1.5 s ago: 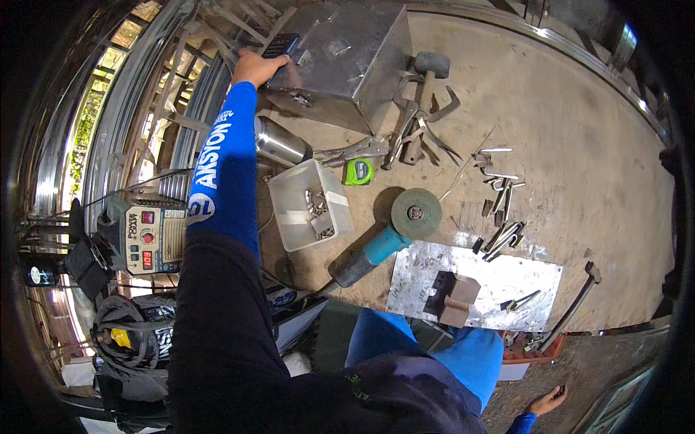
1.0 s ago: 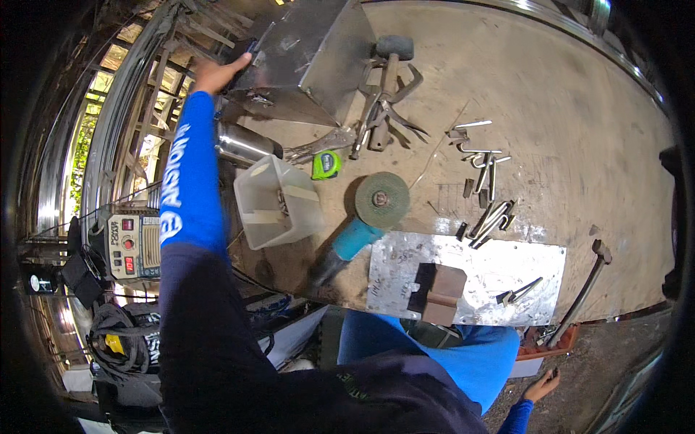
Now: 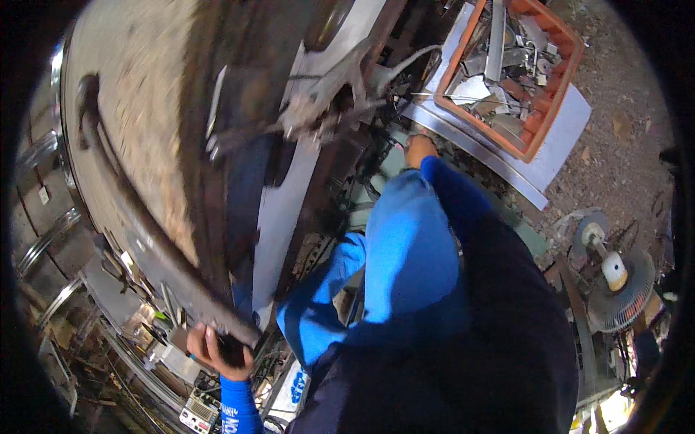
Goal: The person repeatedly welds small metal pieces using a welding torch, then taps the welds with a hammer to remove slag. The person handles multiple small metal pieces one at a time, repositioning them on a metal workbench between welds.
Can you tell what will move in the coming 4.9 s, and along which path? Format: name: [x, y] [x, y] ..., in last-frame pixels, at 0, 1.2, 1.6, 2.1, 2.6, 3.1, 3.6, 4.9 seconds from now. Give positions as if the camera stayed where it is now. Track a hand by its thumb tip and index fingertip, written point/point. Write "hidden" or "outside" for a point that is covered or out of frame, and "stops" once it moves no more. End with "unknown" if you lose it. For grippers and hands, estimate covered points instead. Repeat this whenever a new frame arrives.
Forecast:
black TIG welding torch with pink nozzle: hidden [381, 161] [359, 339] [339, 326] [346, 336] hidden outside [234, 350]
left hand: [244, 342]/[206, 328] [272, 331]/[249, 341] [377, 338]/[357, 307] [358, 339]/[333, 335] [366, 356]/[334, 351] [386, 278]/[373, 250] [294, 329]/[289, 319] [194, 338]/[174, 326]
right hand: [406, 145]/[408, 147] [411, 162]/[374, 158] [376, 358]/[346, 371] [346, 349]/[334, 317] [349, 352]/[338, 323] unknown

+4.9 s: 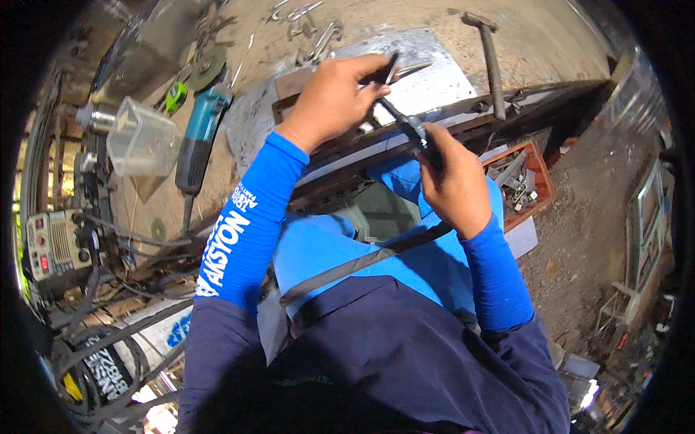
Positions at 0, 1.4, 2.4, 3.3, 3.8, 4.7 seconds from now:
black TIG welding torch with pink nozzle: [410, 128] [412, 128] [500, 292] hidden hidden hidden
ball-peen hammer: [491, 59] [491, 59] [491, 59] [517, 47] [490, 71] [484, 40]
small metal rod piece with bracket: [406, 72] [406, 72] [385, 96] [395, 86] [403, 81] [403, 79]
left hand: [385, 90]/[388, 69] [379, 89]/[379, 75] [388, 100]/[386, 94] [394, 100]/[390, 94] [399, 98]/[394, 93] [399, 99]/[395, 90]
right hand: [423, 158]/[426, 127] [413, 164]/[422, 131] [501, 269]/[502, 290] [514, 103]/[507, 100] [495, 99]/[493, 63] [478, 90]/[467, 46]

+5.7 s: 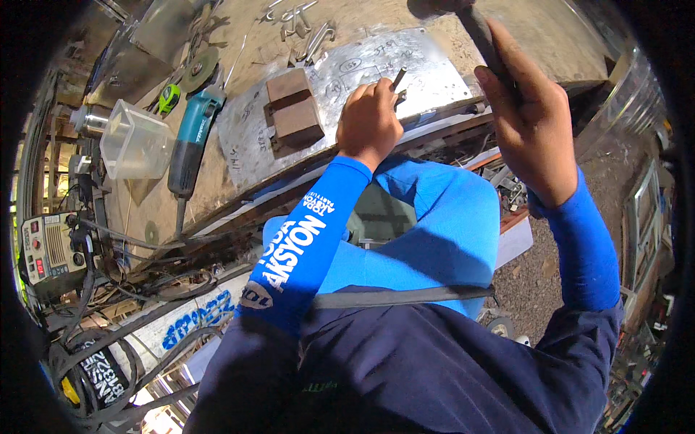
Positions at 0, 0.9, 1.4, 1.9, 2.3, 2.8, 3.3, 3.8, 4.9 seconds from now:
black TIG welding torch with pink nozzle: hidden [490, 290] [490, 290] [490, 290] [490, 290] [489, 287] [512, 124] [395, 67] [336, 116]
ball-peen hammer: [484, 43] [476, 59] stops
small metal rod piece with bracket: [396, 84] [389, 87] [366, 147] [262, 128] [262, 129] [263, 129] [261, 132] [258, 142] [259, 140]
left hand: [392, 100]/[388, 91] [387, 102]/[382, 93] [352, 148]/[358, 136] [252, 141]/[250, 131] [254, 141]/[250, 136] [255, 144]/[256, 137] [253, 148]/[251, 137] [250, 159]/[250, 149] [251, 159]/[249, 149]
right hand: [473, 85]/[468, 43] [526, 114]/[525, 108] [426, 262]/[425, 253] [419, 255]/[416, 248] [510, 262]/[509, 256] [490, 268]/[482, 266] [515, 166]/[537, 130] [418, 112]/[428, 60] [378, 148]/[363, 102]

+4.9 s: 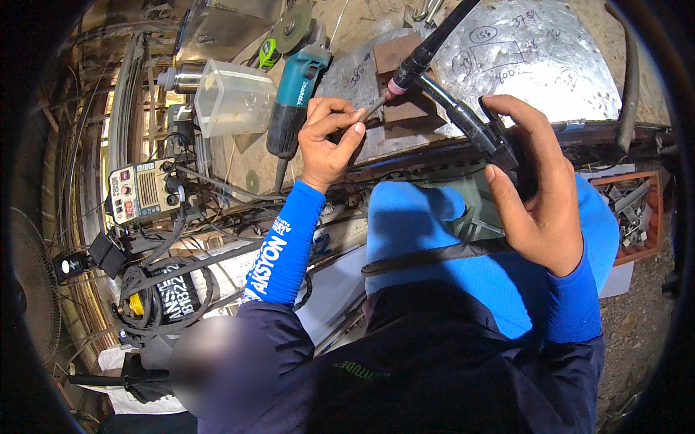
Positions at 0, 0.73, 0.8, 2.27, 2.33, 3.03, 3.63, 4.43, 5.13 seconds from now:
black TIG welding torch with pink nozzle: [458, 113] [458, 118] [457, 118] [456, 116] [457, 116] [464, 106] [457, 109] [463, 102] [467, 101]
right hand: [506, 167]/[496, 101] [504, 174]/[490, 109] [505, 174]/[490, 109] [504, 170]/[490, 109] [504, 171]/[489, 110] [509, 158]/[502, 95] [497, 166]/[495, 102] [497, 157]/[494, 93] [503, 157]/[502, 89]

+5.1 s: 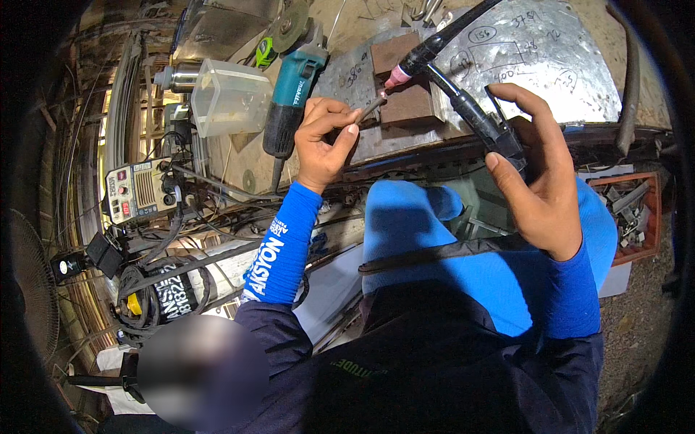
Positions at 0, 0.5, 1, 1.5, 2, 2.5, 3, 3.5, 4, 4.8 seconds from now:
black TIG welding torch with pink nozzle: [463, 103] [599, 68] [580, 315] [574, 330] stops
ball-peen hammer: [632, 67] [632, 67] [632, 67] hidden hidden [288, 171] [306, 159] [283, 153] [340, 143] [386, 122]
small metal rod piece with bracket: [369, 110] [371, 110] [371, 101] [376, 90] [386, 103] [381, 103] [381, 110] [385, 107] [379, 112] [374, 108]
left hand: [355, 129]/[356, 116] [354, 127]/[356, 116] [366, 116]/[364, 106] [359, 109]/[359, 100] [352, 126]/[369, 100] [344, 132]/[361, 103] [349, 131]/[362, 110] [356, 127]/[368, 114] [356, 126]/[371, 116] [360, 116]/[368, 107]
right hand: [499, 159]/[498, 91] [606, 136]/[615, 94] [587, 307]/[590, 311] [610, 57]/[633, 70] [651, 125]/[648, 101] [497, 165]/[455, 90] [483, 167]/[444, 103] [486, 157]/[437, 91] [494, 160]/[451, 96] [510, 153]/[505, 90]

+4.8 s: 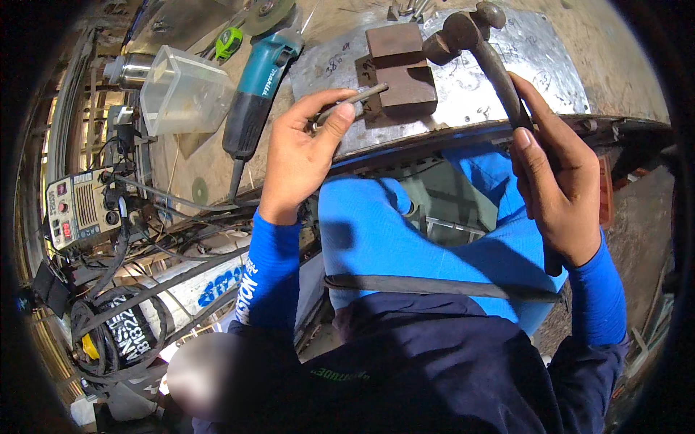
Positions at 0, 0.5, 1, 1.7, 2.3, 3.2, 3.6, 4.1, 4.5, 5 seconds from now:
ball-peen hammer: [502, 82] [460, 80] [446, 66] [467, 76] [430, 99] [541, 107] [518, 107] [480, 63] [464, 67] [445, 81]
small metal rod piece with bracket: [358, 99] [366, 97] [364, 95] [367, 100] [361, 103] [342, 111] [353, 105] [368, 93] [370, 93] [365, 98]
left hand: [345, 106]/[349, 98] [350, 104]/[348, 113] [347, 102]/[352, 116] [359, 109]/[356, 125] [355, 106]/[352, 125] [339, 116]/[347, 115] [356, 112]/[358, 111] [349, 102]/[346, 98] [354, 105]/[351, 102] [354, 100]/[350, 99]
right hand: [516, 138]/[508, 82] [501, 149]/[473, 79] [496, 136]/[468, 67] [497, 135]/[481, 70] [485, 159]/[453, 96] [550, 158]/[546, 108] [529, 171]/[526, 118] [521, 144]/[493, 72] [502, 145]/[468, 81] [485, 133]/[463, 78]

